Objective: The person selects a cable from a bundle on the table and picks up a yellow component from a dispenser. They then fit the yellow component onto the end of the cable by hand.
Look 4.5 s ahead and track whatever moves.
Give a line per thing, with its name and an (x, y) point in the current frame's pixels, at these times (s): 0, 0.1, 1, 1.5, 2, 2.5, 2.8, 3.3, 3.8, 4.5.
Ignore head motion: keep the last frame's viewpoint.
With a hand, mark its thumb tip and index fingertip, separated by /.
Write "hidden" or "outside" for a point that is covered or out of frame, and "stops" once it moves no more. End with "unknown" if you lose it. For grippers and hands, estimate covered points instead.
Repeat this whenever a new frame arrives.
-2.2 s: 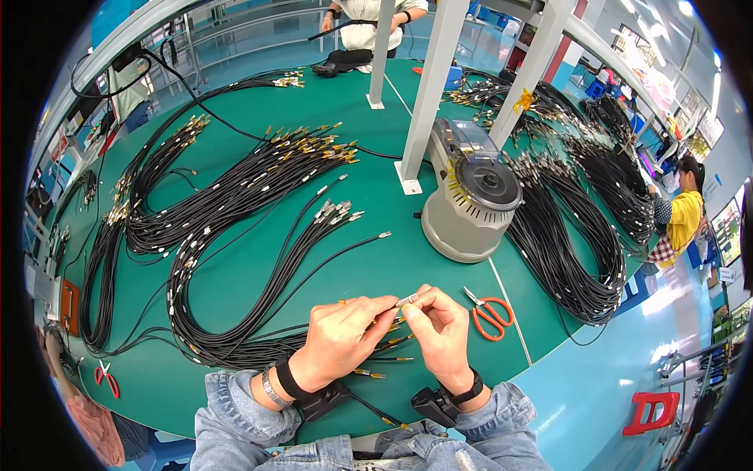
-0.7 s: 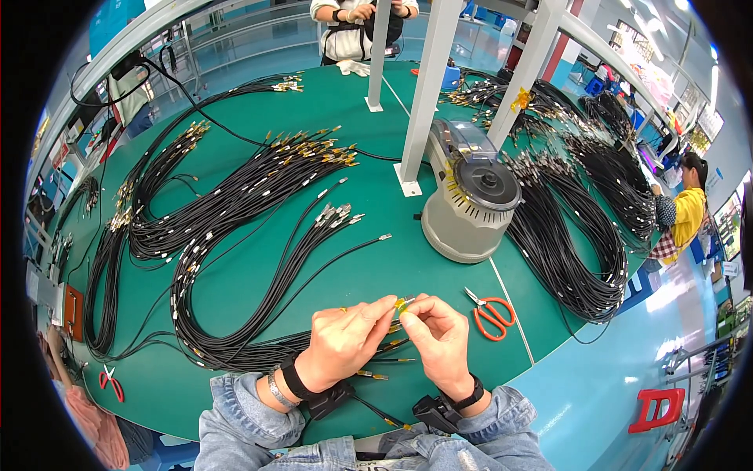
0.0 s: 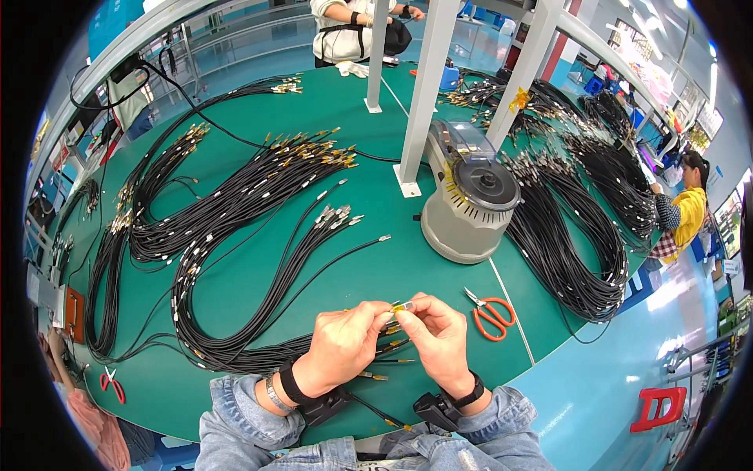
black cable with metal connector: (392, 310) (392, 310) (393, 324) (395, 319) (395, 325) (395, 325) (395, 325) hidden hidden hidden
black cable with metal connector: (329, 263) (329, 263) (329, 263) (329, 263) (329, 263) (337, 260) (346, 262) (392, 288) (404, 300) (410, 303)
yellow tape piece: hidden hidden hidden hidden hidden hidden (471, 196) (446, 287) (430, 309) (421, 307)
left hand: (384, 313)/(383, 313) (384, 313)/(383, 313) (391, 319)/(390, 343) (389, 310)/(390, 340) (375, 297)/(372, 282) (328, 266)/(325, 259) (347, 268)/(342, 259) (397, 294)/(397, 280) (405, 305)/(405, 297) (401, 312)/(404, 302)
right hand: (399, 318)/(398, 313) (399, 319)/(398, 313) (400, 325)/(400, 317) (406, 320)/(400, 306) (467, 247)/(460, 243) (469, 198)/(460, 204) (479, 197)/(473, 201) (444, 292)/(443, 300) (429, 317)/(429, 322) (418, 312)/(418, 317)

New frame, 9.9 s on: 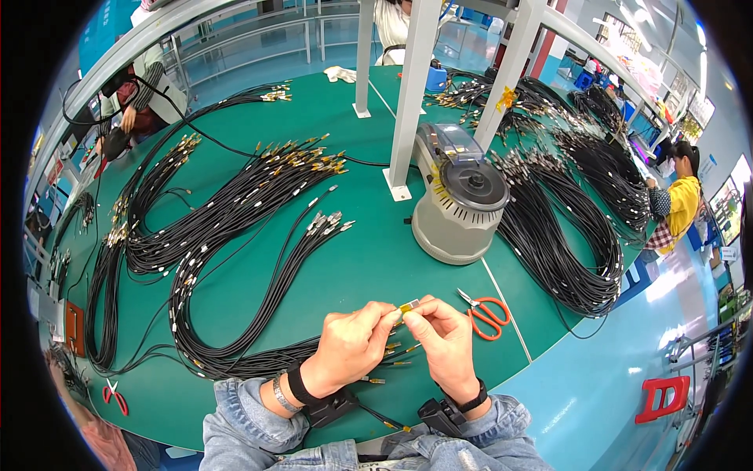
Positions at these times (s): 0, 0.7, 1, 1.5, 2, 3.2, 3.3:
black cable with metal connector: (398, 311) (413, 328) (414, 347) (388, 357) (392, 315) (413, 309) (411, 311)
yellow tape piece: (405, 309) (421, 324) (422, 343) (398, 349) (402, 286) hidden hidden
left hand: (393, 314)/(391, 316) (409, 330)/(408, 347) (404, 347)/(404, 376) (373, 370)/(380, 392) (336, 358)/(341, 349) (252, 377)/(237, 339) (239, 382)/(225, 338)
right hand: (407, 319)/(405, 319) (418, 326)/(424, 322) (417, 343)/(427, 340) (398, 351)/(410, 346) (406, 264)/(404, 275) (412, 269)/(410, 273) (409, 269)/(406, 274)

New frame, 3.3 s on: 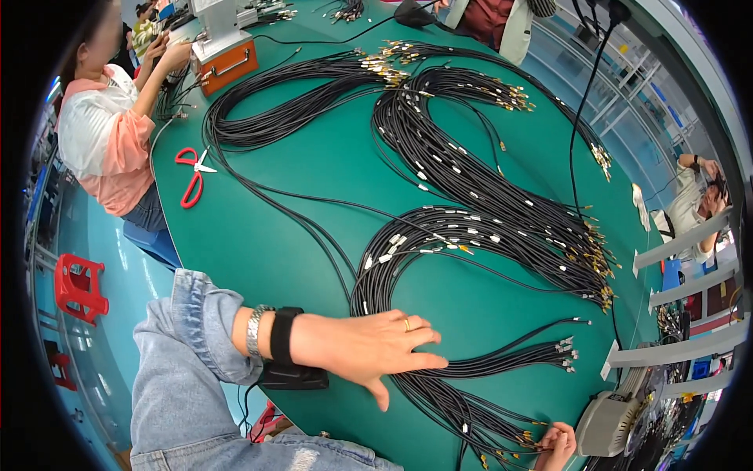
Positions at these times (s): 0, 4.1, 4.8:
black cable with metal connector: (529, 447) (536, 459) (546, 457)
right hand: (566, 431)/(556, 425) (591, 436)/(563, 428) (607, 436)/(583, 425)

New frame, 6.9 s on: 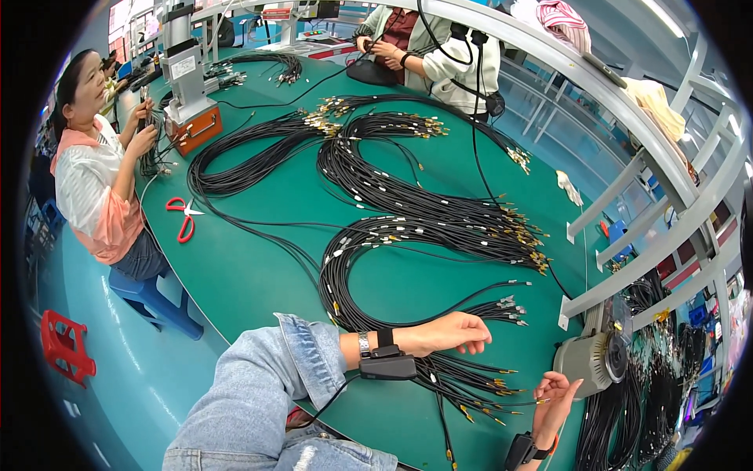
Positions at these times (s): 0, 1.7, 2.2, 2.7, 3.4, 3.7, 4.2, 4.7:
black cable with metal connector: hidden hidden hidden hidden hidden (508, 310) (529, 341) (535, 344)
left hand: (487, 334)/(486, 344) (489, 336)/(486, 348) (488, 336)/(485, 348) (486, 331)/(483, 341) (495, 315)/(494, 308) (511, 315)/(508, 312) (524, 345)/(527, 341) (530, 346)/(533, 341)
right hand: (583, 378)/(548, 378) (585, 379)/(550, 379) (584, 379)/(550, 378) (585, 380)/(551, 378) (603, 392)/(577, 383) (602, 395)/(592, 389) (599, 361)/(591, 358) (605, 355)/(596, 355)

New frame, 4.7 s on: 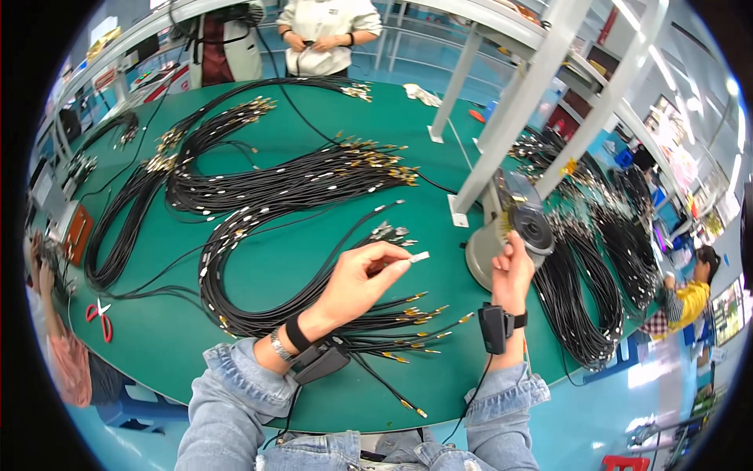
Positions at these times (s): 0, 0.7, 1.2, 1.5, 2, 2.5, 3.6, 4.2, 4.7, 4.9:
black cable with metal connector: (409, 260) (409, 261) (415, 262) (414, 263) (407, 261) (416, 283) (422, 288) (424, 284) (420, 286) (417, 286)
yellow tape piece: hidden hidden hidden (511, 236) (466, 262) (426, 290) (427, 291) (427, 289) stops
left hand: (403, 266)/(407, 259) (405, 268)/(408, 262) (408, 269)/(413, 263) (408, 270)/(413, 263) (405, 268)/(413, 254) (412, 288)/(414, 277) (409, 291)/(418, 284) (405, 291)/(423, 280) (405, 290)/(419, 279) (409, 290)/(415, 283)
right hand: (517, 233)/(509, 237) (518, 234)/(503, 238) (515, 233)/(507, 237) (520, 233)/(514, 237) (473, 262)/(467, 271) (425, 291)/(426, 298) (430, 295)/(429, 300) (430, 294)/(428, 297) stops

